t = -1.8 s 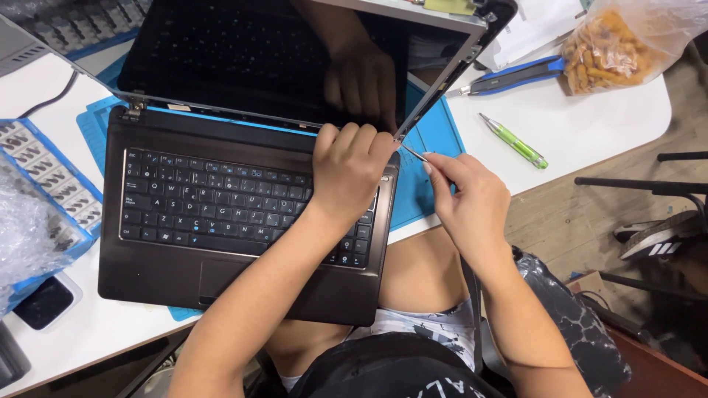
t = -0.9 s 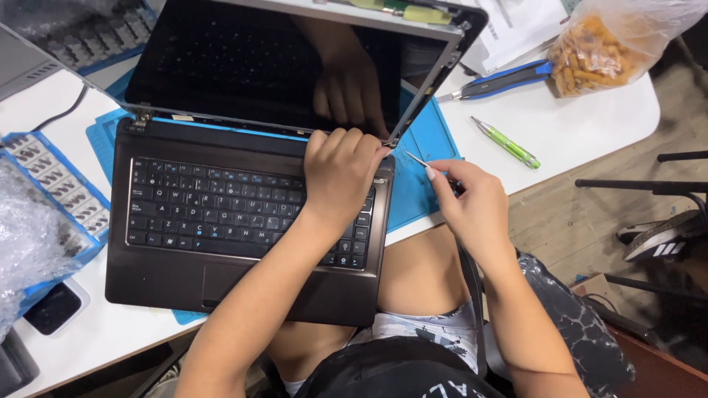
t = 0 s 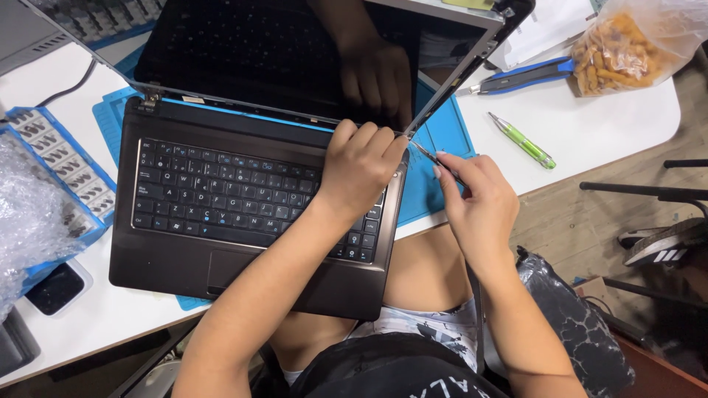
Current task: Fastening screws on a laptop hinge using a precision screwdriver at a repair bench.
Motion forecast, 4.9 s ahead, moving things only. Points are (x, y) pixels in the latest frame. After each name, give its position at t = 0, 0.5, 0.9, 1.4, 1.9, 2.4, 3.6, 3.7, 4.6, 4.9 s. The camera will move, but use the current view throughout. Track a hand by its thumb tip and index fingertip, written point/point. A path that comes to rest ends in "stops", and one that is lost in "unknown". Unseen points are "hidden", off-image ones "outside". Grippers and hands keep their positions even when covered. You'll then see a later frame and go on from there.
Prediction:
left hand: (386, 138)/(398, 144) (378, 141)/(388, 153) (378, 143)/(388, 152) (383, 143)/(386, 151) (387, 139)/(387, 155) (390, 144)/(391, 162) (384, 144)/(387, 163) (384, 144)/(387, 165) (393, 143)/(395, 158) (383, 138)/(380, 151)
right hand: (438, 167)/(440, 157) (435, 161)/(437, 152) (434, 159)/(434, 148) (440, 161)/(434, 154) (433, 154)/(431, 151) (439, 159)/(432, 150) (443, 179)/(441, 175) (441, 178)/(441, 175) (408, 158)/(412, 155) (411, 153)/(416, 149)

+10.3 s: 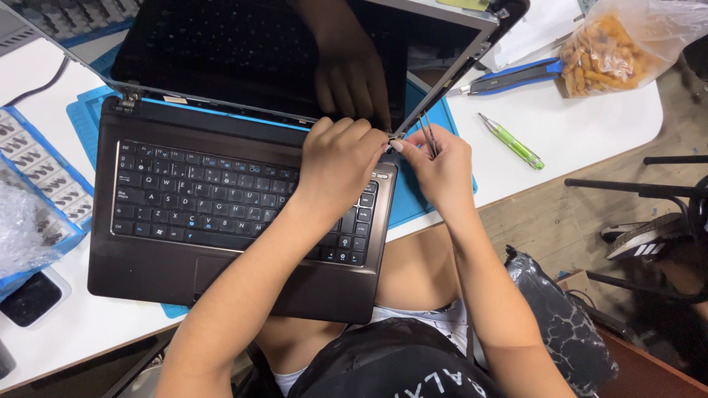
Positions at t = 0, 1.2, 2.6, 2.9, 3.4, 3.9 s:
thin metal tweezers: (428, 137) (412, 147) (426, 159) (425, 161) (426, 154) (428, 148)
left hand: (377, 143)/(378, 143) (385, 149)/(393, 145) (377, 145)/(376, 152) (373, 144)/(371, 154) (365, 143)/(369, 153) (364, 137)/(371, 151)
right hand: (398, 142)/(409, 145) (400, 143)/(400, 136) (427, 164)/(430, 161) (427, 168)/(430, 164) (424, 157)/(427, 155) (424, 148)/(429, 147)

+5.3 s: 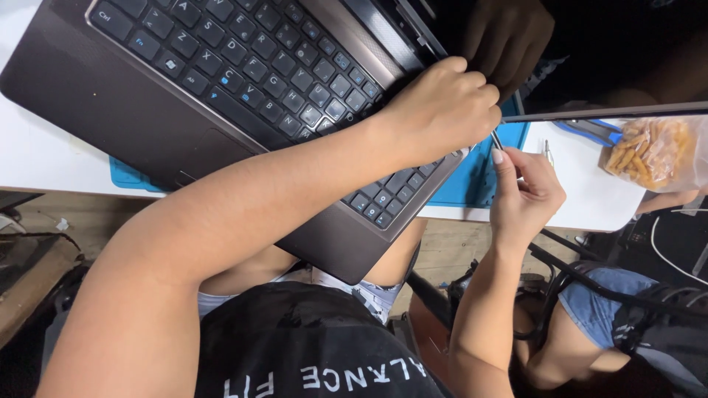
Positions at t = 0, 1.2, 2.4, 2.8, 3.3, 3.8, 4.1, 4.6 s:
thin metal tweezers: (501, 149) (499, 153) (513, 162) (503, 172) (496, 180) (482, 208) stops
left hand: (462, 103)/(467, 126) (462, 101)/(467, 127) (473, 113)/(472, 131) (476, 117)/(467, 140) (482, 112)/(473, 141) (481, 116)/(469, 146) (476, 117)/(469, 146) (476, 118)/(467, 146)
right hand: (499, 149)/(497, 153) (495, 147)/(495, 150) (500, 146)/(502, 153) (493, 164)/(492, 168) (498, 189)/(484, 180) (491, 174)/(464, 192) stops

